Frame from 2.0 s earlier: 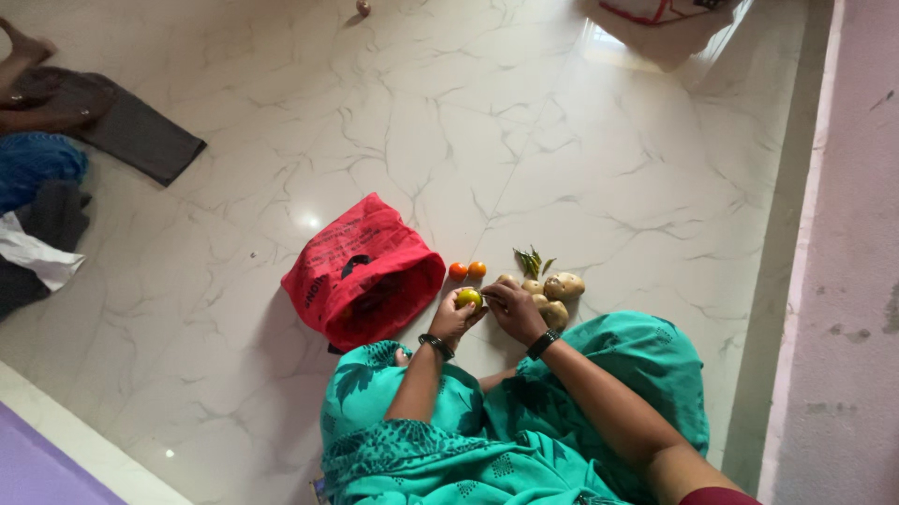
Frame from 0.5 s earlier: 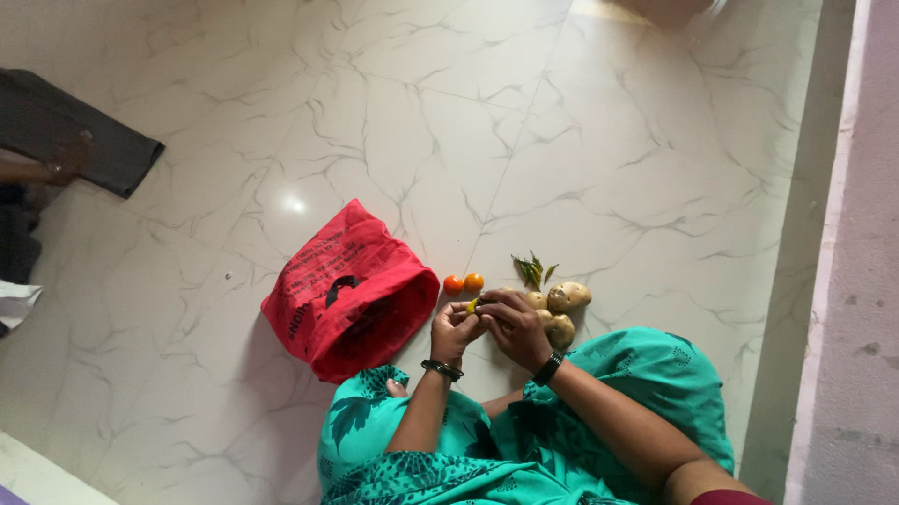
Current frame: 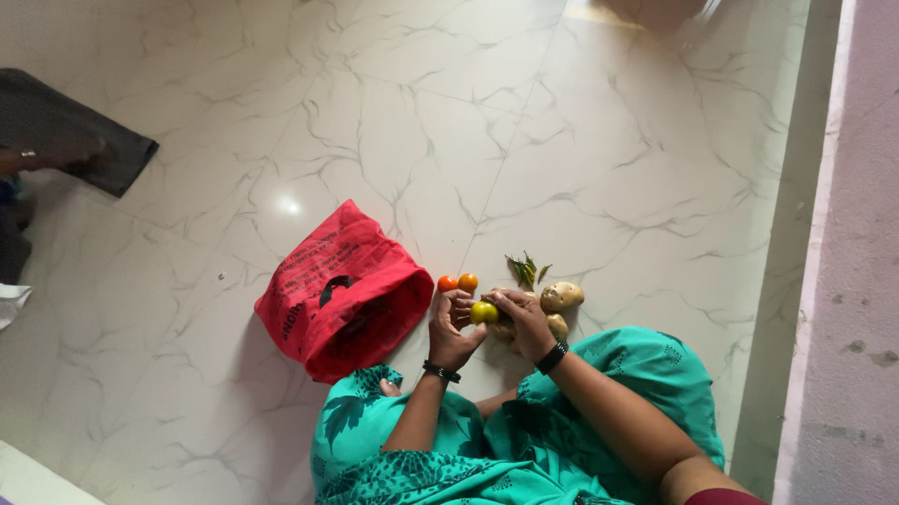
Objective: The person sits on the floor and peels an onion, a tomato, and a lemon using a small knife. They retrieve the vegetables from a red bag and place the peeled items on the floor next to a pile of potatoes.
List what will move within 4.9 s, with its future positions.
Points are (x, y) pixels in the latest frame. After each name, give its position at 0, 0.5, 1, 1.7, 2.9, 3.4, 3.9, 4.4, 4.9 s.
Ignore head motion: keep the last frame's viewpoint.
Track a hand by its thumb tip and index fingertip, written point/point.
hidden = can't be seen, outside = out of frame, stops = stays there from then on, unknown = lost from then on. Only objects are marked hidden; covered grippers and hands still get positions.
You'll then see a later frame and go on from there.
small dark cloth: hidden hidden hidden (488, 295) (469, 303) (484, 292) (483, 293) (484, 296) (491, 293)
right hand: (498, 297)/(485, 299) (483, 315)/(478, 306) (499, 297)/(487, 297) (500, 299)/(486, 295) (483, 321)/(471, 310) (500, 296)/(488, 290) (494, 305)/(483, 296) (495, 309)/(486, 299) (503, 296)/(493, 292)

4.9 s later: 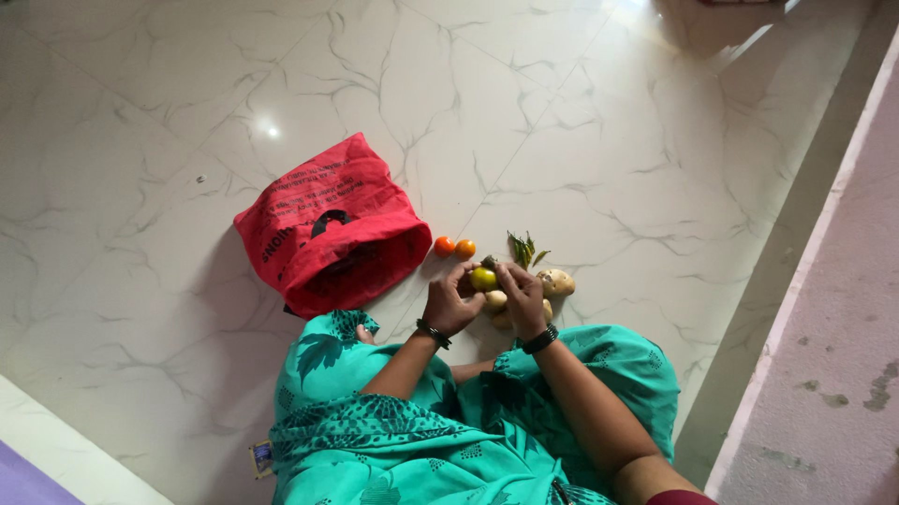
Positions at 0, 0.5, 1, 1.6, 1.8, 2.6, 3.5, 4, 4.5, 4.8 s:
yellow-green tomato: (483, 279) (468, 274) (484, 277) (476, 275) (483, 280) (474, 276) (479, 278) (467, 270) (477, 277) (465, 273)
left hand: (483, 292)/(481, 265) (471, 282)/(475, 270) (484, 289)/(482, 263) (480, 287)/(475, 268) (484, 292)/(479, 267) (476, 289)/(467, 271) (478, 290)/(470, 270) (470, 276)/(475, 272) (479, 290)/(472, 268) (470, 279)/(471, 270)
right hand: (500, 270)/(490, 264) (482, 282)/(479, 271) (502, 269)/(493, 263) (492, 274)/(488, 262) (500, 270)/(491, 265) (491, 272)/(485, 264) (495, 269)/(487, 265) (484, 280)/(481, 271) (496, 267)/(484, 265) (482, 280)/(478, 267)

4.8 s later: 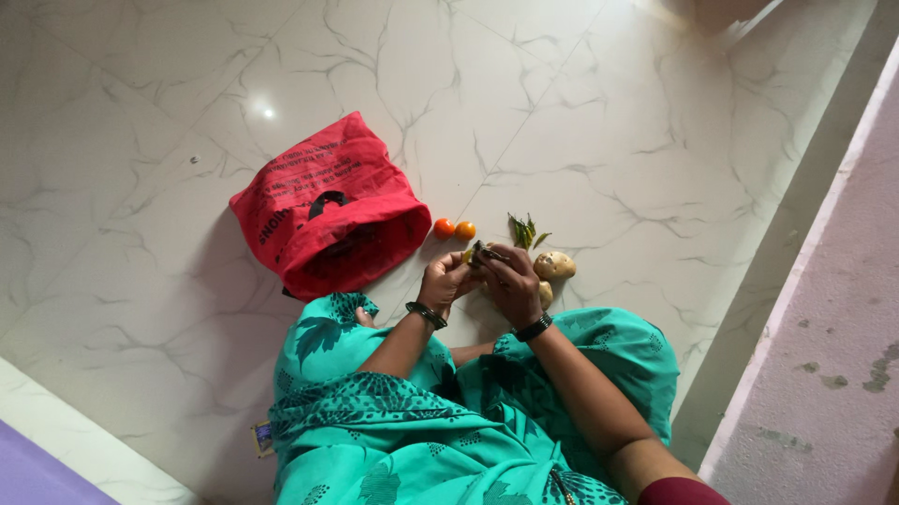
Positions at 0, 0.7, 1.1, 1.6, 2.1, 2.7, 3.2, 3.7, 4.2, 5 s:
right hand: (486, 266)/(483, 253) (493, 265)/(490, 252) (496, 258)/(489, 247) (487, 266)/(481, 255) (501, 253)/(489, 250) (492, 260)/(487, 245) (483, 264)/(482, 253) (497, 254)/(487, 246) stops

